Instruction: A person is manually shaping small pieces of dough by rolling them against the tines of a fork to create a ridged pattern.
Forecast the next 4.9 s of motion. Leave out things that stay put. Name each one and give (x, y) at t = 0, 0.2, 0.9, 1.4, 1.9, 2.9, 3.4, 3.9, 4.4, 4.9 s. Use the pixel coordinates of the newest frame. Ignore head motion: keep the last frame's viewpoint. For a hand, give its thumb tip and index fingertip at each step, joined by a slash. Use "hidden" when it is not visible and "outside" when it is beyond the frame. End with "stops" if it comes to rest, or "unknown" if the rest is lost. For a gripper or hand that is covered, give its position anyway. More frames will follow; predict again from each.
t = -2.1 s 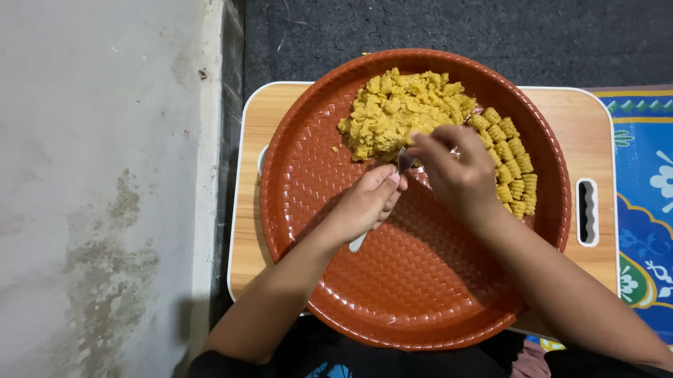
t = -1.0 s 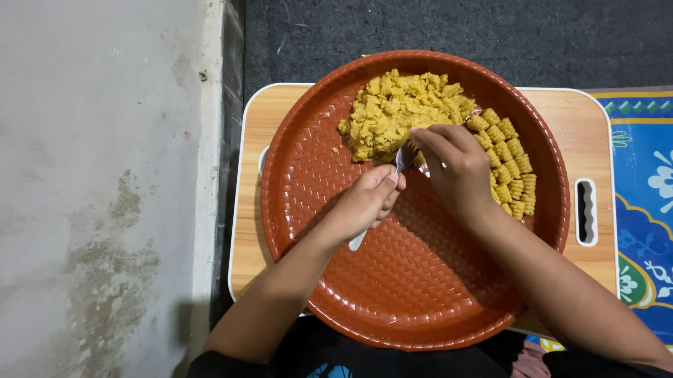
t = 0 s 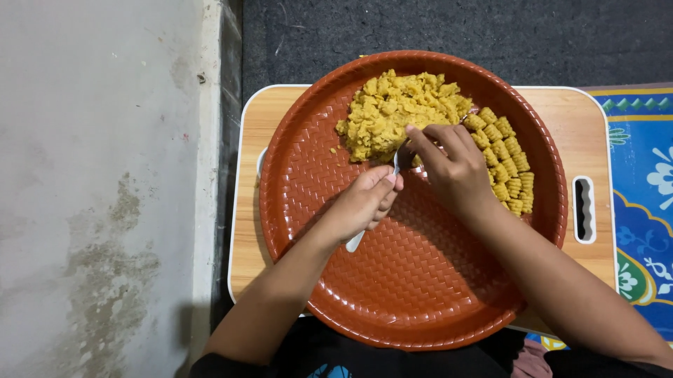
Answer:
metal fork: (382, 195) (382, 195) (382, 195) (383, 194) (387, 186) (296, 141) (296, 138) (291, 136) (294, 136) (270, 185)
round red-brown tray: (413, 201) (413, 201) (413, 201) (413, 201) (413, 201) (413, 201) (413, 201) (417, 202) (419, 201) (398, 200)
ridged yellow dough piece: (415, 156) (417, 154) (419, 151) (435, 131) (450, 117) (528, 168) (532, 169) (525, 224) (524, 232) (513, 183)
left hand: (392, 177)/(402, 189) (392, 178)/(402, 189) (393, 179)/(403, 190) (393, 179)/(402, 191) (391, 180)/(401, 192) (308, 137)/(313, 152) (310, 136)/(308, 154) (302, 134)/(306, 139) (306, 135)/(308, 133) (279, 180)/(284, 173)
right hand: (413, 138)/(410, 134) (421, 133)/(418, 129) (422, 131)/(422, 121) (419, 134)/(428, 109) (457, 114)/(444, 101) (524, 179)/(526, 157) (526, 179)/(535, 159) (524, 230)/(536, 223) (531, 221)/(532, 221) (537, 182)/(532, 173)

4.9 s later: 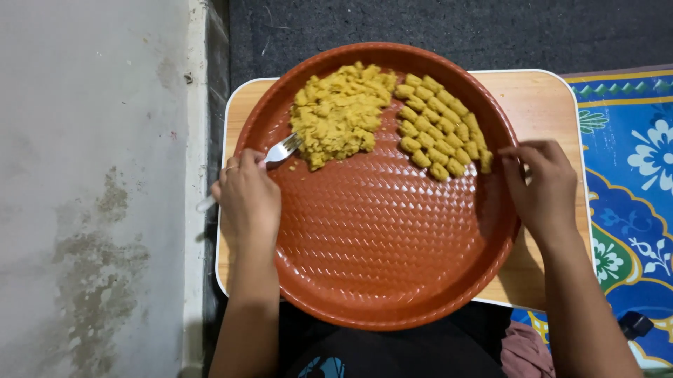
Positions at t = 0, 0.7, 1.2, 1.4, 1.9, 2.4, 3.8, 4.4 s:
metal fork: (250, 172) (228, 156) (226, 129) (231, 127) (232, 137) stops
ridged yellow dough piece: (486, 162) (480, 138) stops
small yellow dough ball: hidden hidden hidden hidden hidden (365, 131) (359, 107) (359, 108)
left hand: (259, 166)/(265, 161) (239, 149)/(254, 149) (236, 131)/(254, 134) (236, 134)/(256, 133) (249, 145)/(254, 137) (322, 142)/(318, 126) (323, 118)/(314, 105) (357, 121)/(350, 106)
right hand: (508, 159)/(503, 151) (480, 152)/(487, 130) (483, 140)/(488, 133) (475, 143)/(486, 116) (365, 156)/(367, 131) (363, 140)/(365, 131) (350, 131)/(351, 96) (354, 109)/(349, 108)

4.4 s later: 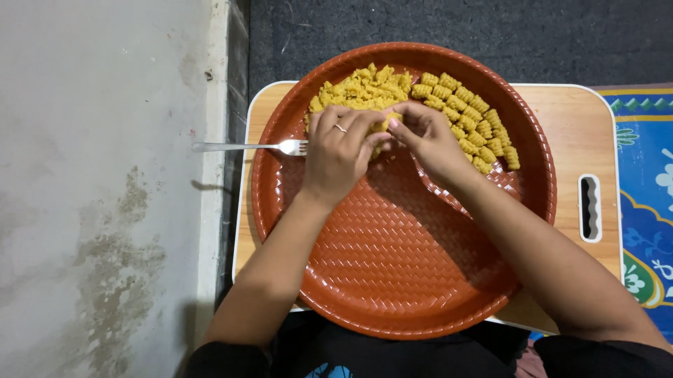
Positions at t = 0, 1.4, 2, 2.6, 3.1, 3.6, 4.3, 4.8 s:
small yellow dough ball: (390, 122) hidden (395, 157) hidden hidden (402, 126) (390, 137) (408, 117)
left hand: (388, 135)/(382, 119) (385, 142)/(380, 139) (371, 133)/(369, 133) (376, 136)/(373, 139) (378, 138)/(377, 139) (402, 158)/(379, 128) (392, 143)/(383, 136) (357, 121)/(345, 106)
right hand: (385, 122)/(379, 120) (409, 102)/(413, 143) (382, 139)/(375, 137) (421, 99)/(416, 148) (432, 95)/(437, 146) (385, 137)/(386, 116) (382, 137)/(381, 129) (396, 118)/(396, 106)

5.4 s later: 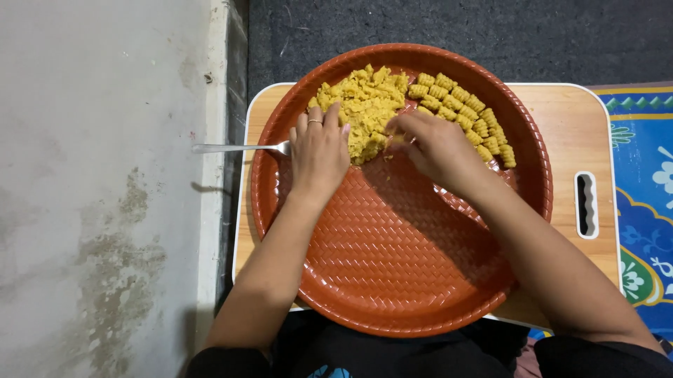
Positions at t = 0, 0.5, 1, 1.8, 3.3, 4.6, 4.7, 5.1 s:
small yellow dough ball: hidden hidden hidden hidden hidden (379, 169) (382, 172) (388, 182)
left hand: (347, 127)/(337, 105) (352, 127)/(349, 109) (354, 115)/(381, 103) (390, 158)/(434, 145) (312, 165)/(312, 161) (377, 178)/(385, 179) (380, 180)/(385, 179) (397, 191)/(391, 182)
right hand: (401, 147)/(388, 131) (389, 165)/(388, 165) (383, 160)/(385, 151) (381, 170)/(364, 113) (385, 240)/(386, 236) (388, 172)/(372, 161) (387, 174)/(373, 162) (390, 187)/(381, 176)

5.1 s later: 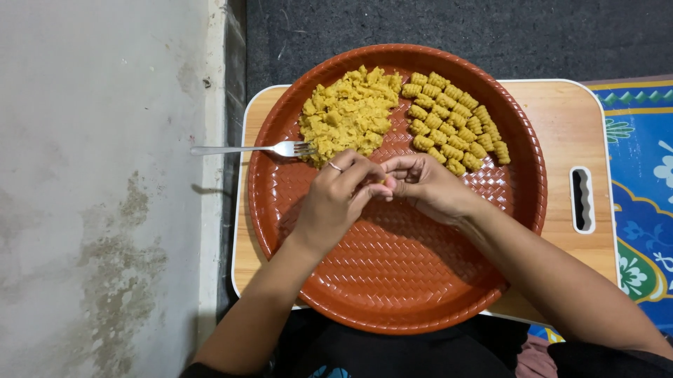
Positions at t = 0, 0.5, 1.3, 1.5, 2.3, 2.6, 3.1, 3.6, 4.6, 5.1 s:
metal fork: (253, 149) (253, 149) (253, 149) (253, 149) (253, 149) (253, 149) (253, 149) (253, 149) (252, 151) (279, 196)
small yellow dough ball: (382, 180) (387, 165) hidden hidden (352, 200) hidden hidden hidden (380, 173) (386, 156)
left hand: (390, 188)/(384, 179) (383, 170)/(379, 168) (338, 171)/(338, 171) (335, 170)/(335, 169) (349, 154)/(356, 153) (365, 154)/(403, 127) (358, 144)/(395, 147) (367, 130)/(423, 128) (278, 154)/(270, 153) (292, 175)/(303, 179)
right hand: (384, 184)/(376, 174) (386, 167)/(377, 151) (370, 170)/(363, 164) (358, 183)/(360, 179) (354, 186)/(342, 158) (354, 164)/(327, 113) (346, 209)/(328, 165) (345, 219)/(332, 159) (380, 176)/(371, 165) (385, 170)/(383, 145)

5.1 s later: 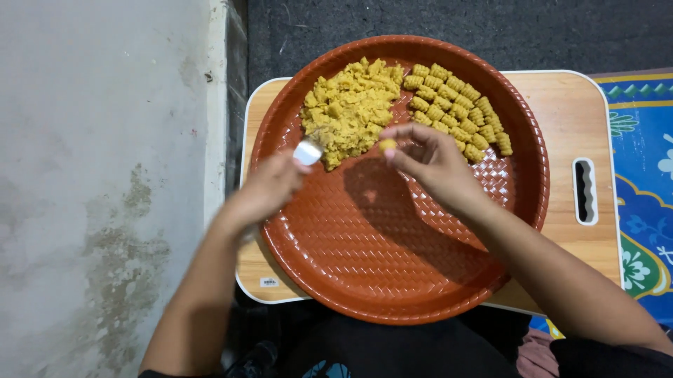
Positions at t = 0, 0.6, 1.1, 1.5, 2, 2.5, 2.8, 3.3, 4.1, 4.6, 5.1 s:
metal fork: (280, 187) (354, 193) (353, 192) (360, 190) (365, 186) (368, 187) (366, 188) (355, 199) (369, 190) (374, 182) (373, 185)
small yellow dough ball: (387, 146) (371, 137) (373, 143) (382, 142) (390, 138) (391, 142) (393, 139) (397, 154) (400, 138) (405, 133) (405, 140)
left hand: (293, 165)/(304, 170) (363, 176)/(378, 170) (365, 176)/(379, 174) (364, 178)/(381, 172) (369, 182)/(384, 177) (369, 183)/(387, 181) (372, 178)/(390, 180) (365, 188)/(382, 190) (381, 182)/(386, 150) (378, 180)/(390, 153) (377, 184)/(395, 183)
right hand: (386, 160)/(384, 135) (368, 145)/(369, 134) (374, 143)/(370, 146) (367, 157)/(371, 106) (371, 140)/(369, 129) (383, 130)/(375, 132) (400, 118)/(378, 133) (393, 179)/(369, 134) (377, 162)/(376, 131) (383, 132)/(379, 128) (392, 129)/(381, 138)

